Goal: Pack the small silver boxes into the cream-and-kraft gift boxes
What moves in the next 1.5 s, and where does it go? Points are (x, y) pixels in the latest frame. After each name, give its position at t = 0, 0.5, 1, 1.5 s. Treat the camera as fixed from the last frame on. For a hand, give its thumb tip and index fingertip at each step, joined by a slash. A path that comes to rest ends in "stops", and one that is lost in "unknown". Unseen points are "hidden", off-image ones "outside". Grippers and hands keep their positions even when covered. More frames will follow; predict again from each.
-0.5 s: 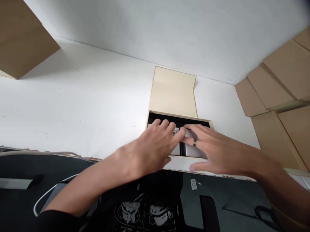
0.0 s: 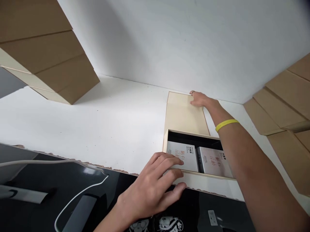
cream-and-kraft gift box: (196, 143) (202, 157) (201, 157) (204, 161)
left hand: (182, 181)/(182, 179) (170, 200)/(160, 153) (171, 187)/(173, 139) (169, 177)/(162, 167)
right hand: (191, 102)/(189, 94) outside/(246, 231) (223, 185)/(235, 170) (216, 183)/(227, 186)

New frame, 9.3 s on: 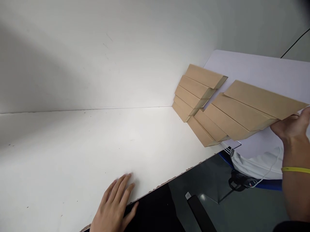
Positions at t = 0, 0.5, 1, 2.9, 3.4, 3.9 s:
cream-and-kraft gift box: (264, 101) (260, 98) hidden (138, 167) (131, 179) (146, 152)
left hand: (137, 197)/(134, 184) (136, 197)/(134, 182) (129, 191)/(126, 183) (140, 186)/(130, 191) (127, 204)/(128, 198) (136, 187)/(134, 177)
right hand: outside/(264, 106) (273, 108)/(287, 102) unknown

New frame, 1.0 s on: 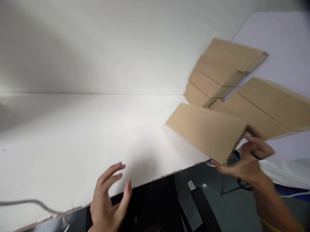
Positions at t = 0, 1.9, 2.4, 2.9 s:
cream-and-kraft gift box: hidden (140, 155) (131, 168) (151, 141)
left hand: (130, 178)/(126, 171) (141, 175)/(131, 178) (126, 194)/(128, 186) (137, 174)/(136, 165)

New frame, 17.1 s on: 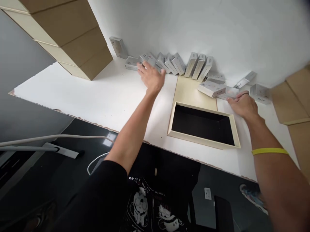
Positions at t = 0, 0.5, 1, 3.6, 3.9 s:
small silver box: (229, 94) (230, 91) (224, 91) hidden (238, 119)
small silver box: (152, 64) (151, 64) (151, 63) (152, 70) (148, 71)
right hand: (227, 99)/(234, 98) (226, 96)/(234, 94) (202, 77)/(226, 65) unknown

